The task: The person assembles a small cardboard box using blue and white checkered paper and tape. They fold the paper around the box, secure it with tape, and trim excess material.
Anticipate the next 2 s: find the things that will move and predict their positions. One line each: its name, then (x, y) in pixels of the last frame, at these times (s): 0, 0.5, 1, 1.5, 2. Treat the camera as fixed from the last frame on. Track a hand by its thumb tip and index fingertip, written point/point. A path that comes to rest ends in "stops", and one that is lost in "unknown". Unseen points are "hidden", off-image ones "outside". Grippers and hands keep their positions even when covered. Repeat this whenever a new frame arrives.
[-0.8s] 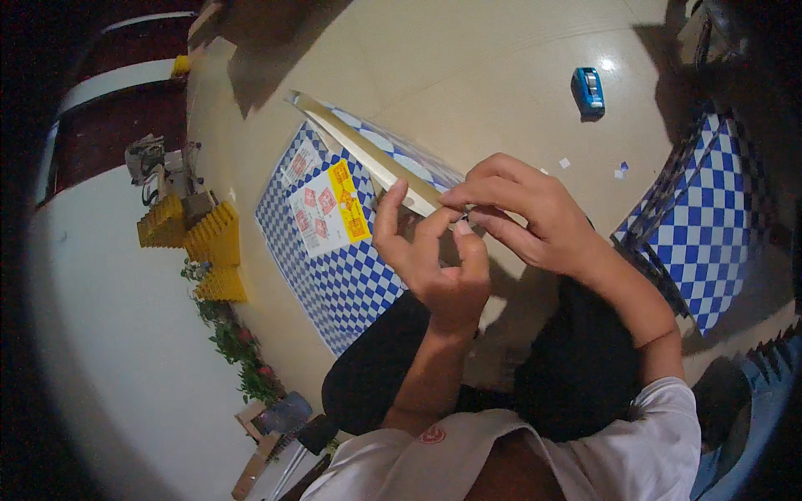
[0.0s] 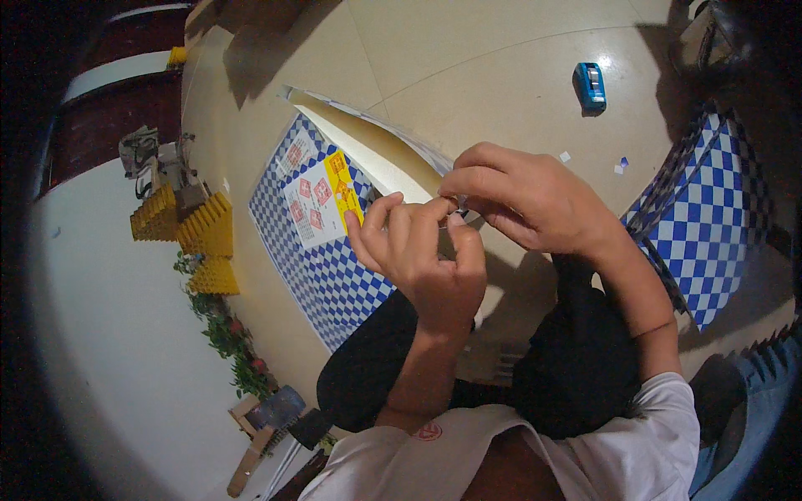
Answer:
flat cardboard box covered in blue and white checkered paper: (376, 148) (369, 149) (367, 145) (370, 151) (359, 156)
left hand: (452, 222)/(448, 205) (454, 224)/(444, 219) (442, 229)/(441, 222) (437, 229)/(433, 219) (434, 223)/(433, 212)
right hand: (481, 214)/(453, 190) (473, 221)/(449, 204) (473, 227)/(447, 213) (471, 224)/(455, 203) (465, 231)/(457, 208)

